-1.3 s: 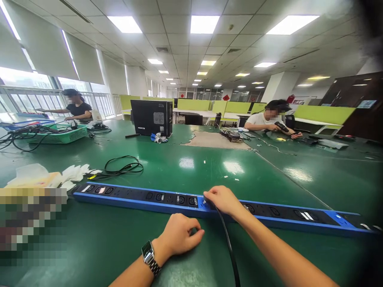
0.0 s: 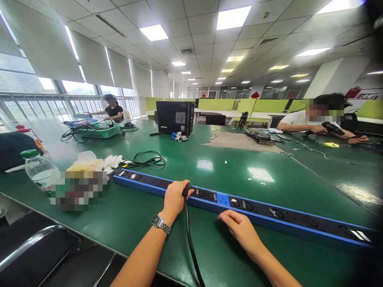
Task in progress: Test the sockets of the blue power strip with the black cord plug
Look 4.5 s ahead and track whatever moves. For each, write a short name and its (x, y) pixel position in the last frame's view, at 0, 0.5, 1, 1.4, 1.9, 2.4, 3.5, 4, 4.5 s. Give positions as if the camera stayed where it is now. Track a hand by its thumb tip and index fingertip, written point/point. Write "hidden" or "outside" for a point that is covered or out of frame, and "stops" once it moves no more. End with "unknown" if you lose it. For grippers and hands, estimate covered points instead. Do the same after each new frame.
black power cord plug: (187, 191) (187, 189) (189, 191) (189, 192) (222, 194) (223, 197) (187, 181) (190, 192) (190, 191)
left hand: (192, 190)/(190, 183) (191, 189)/(191, 183) (195, 193)/(195, 187) (194, 192)/(194, 184) (229, 195)/(228, 190) (231, 201)/(229, 193) (195, 182)/(192, 176) (193, 193)/(197, 185) (193, 194)/(196, 186)
right hand: (219, 213)/(219, 222) (214, 217)/(218, 230) (216, 222)/(221, 234) (227, 217)/(230, 229) (235, 213)/(238, 226) (234, 214)/(237, 227) (232, 215)/(235, 228) (232, 215)/(236, 229) (232, 215)/(233, 227)

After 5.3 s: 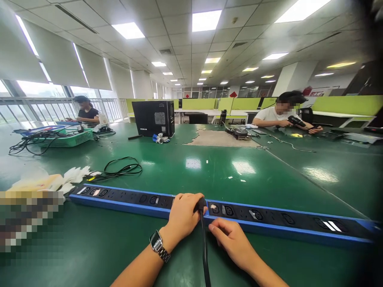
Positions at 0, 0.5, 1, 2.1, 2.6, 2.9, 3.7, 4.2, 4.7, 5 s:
black power cord plug: (200, 205) (205, 210) (160, 199) (203, 203) (200, 207) (200, 208) (254, 213) (249, 211) (245, 212) (241, 211)
left hand: (205, 208)/(206, 199) (203, 211)/(208, 199) (162, 201)/(165, 193) (208, 208)/(206, 199) (196, 219)/(199, 199) (197, 218)/(199, 199) (203, 224)/(199, 199) stops
right hand: (208, 225)/(215, 239) (208, 226)/(214, 239) (207, 225)/(213, 238) (209, 225)/(214, 238) (200, 213)/(197, 199) (199, 210)/(196, 203) (245, 210)/(241, 203) (243, 214)/(240, 205) (241, 215)/(238, 205) (238, 212)/(232, 206)

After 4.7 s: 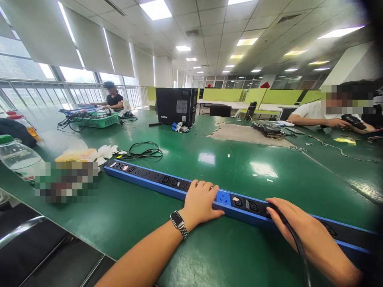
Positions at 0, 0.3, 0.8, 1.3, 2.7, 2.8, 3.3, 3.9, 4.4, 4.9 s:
black power cord plug: (274, 209) (269, 207) (275, 213) (276, 206) (188, 183) (187, 183) (240, 200) (239, 201) (234, 196) (227, 198)
left hand: (225, 214)/(219, 189) (223, 212)/(220, 188) (203, 206)/(200, 179) (194, 201)/(186, 180) (184, 190)/(186, 182) (185, 190)/(186, 183) (216, 221)/(215, 182) (215, 209)/(217, 181) (189, 202)/(186, 176) (189, 200)/(187, 176)
right hand: (269, 211)/(265, 201) (265, 208)/(258, 201) (265, 207)/(265, 196) (267, 200)/(265, 199) (184, 184)/(184, 181) (183, 184)/(183, 180) (228, 194)/(227, 190) (231, 197)/(229, 190) (225, 192)/(223, 188) (220, 195)/(218, 189)

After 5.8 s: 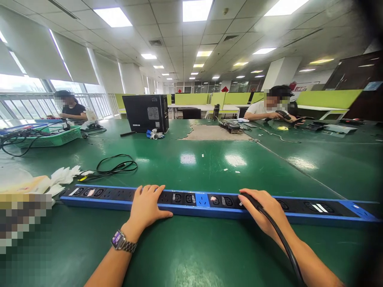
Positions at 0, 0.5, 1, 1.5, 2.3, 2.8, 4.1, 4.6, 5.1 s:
black power cord plug: (251, 200) (245, 203) (248, 203) (263, 190) (160, 189) (157, 194) (199, 196) (201, 197) (201, 198)
left hand: (170, 212)/(165, 187) (171, 212)/(166, 187) (174, 216)/(165, 188) (177, 212)/(167, 184) (165, 189)/(165, 183) (166, 194)/(167, 188) (205, 198)/(205, 192) (206, 201)/(207, 193) (207, 200)/(204, 192)
right hand: (240, 197)/(238, 194) (237, 203)/(235, 196) (235, 205)/(239, 195) (253, 181)/(252, 182) (223, 189)/(227, 179) (220, 194)/(220, 192) (221, 192)/(219, 194) stops

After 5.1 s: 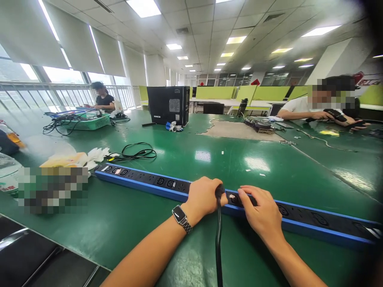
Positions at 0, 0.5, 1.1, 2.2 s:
black power cord plug: (219, 192) (224, 196) (223, 196) (271, 209)
left hand: (225, 195)/(222, 187) (227, 201)/(225, 193) (221, 206)/(216, 185) (226, 212)/(218, 184)
right hand: (240, 191)/(238, 192) (239, 191)/(238, 193) (218, 196)/(219, 187) (262, 206)/(263, 198)

